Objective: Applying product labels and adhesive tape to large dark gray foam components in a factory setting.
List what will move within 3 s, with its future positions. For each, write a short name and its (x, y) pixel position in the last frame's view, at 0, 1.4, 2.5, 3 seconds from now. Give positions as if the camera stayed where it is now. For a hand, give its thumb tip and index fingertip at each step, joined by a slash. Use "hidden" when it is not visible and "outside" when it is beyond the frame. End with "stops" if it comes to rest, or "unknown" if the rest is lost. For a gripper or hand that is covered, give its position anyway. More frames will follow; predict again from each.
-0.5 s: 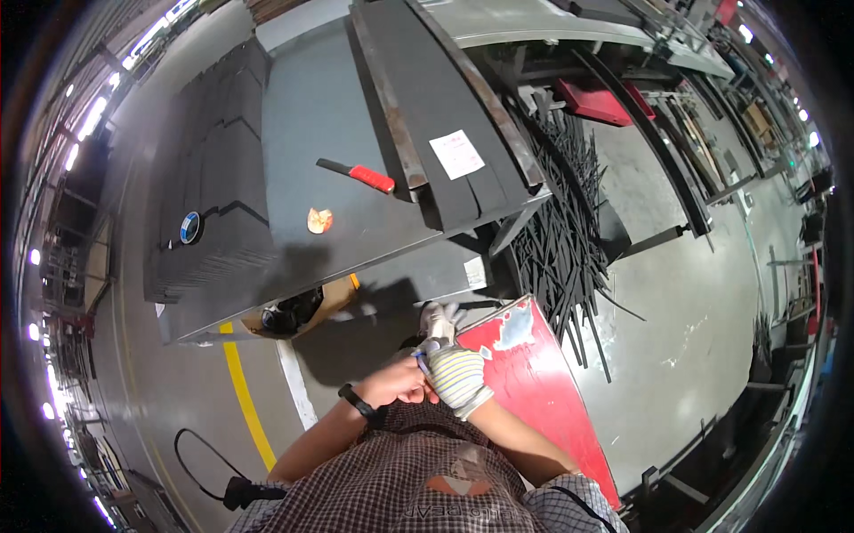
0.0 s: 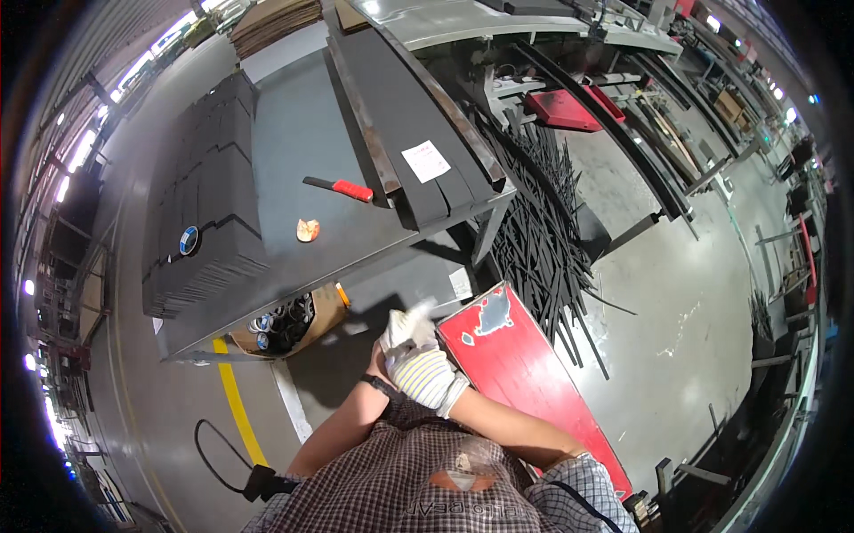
left hand: (402, 319)/(418, 308) (450, 280)/(436, 250) (421, 211)/(417, 215) (422, 213)/(413, 216)
right hand: (404, 359)/(409, 358) (409, 367)/(426, 364) (463, 198)/(468, 216) (457, 210)/(464, 217)

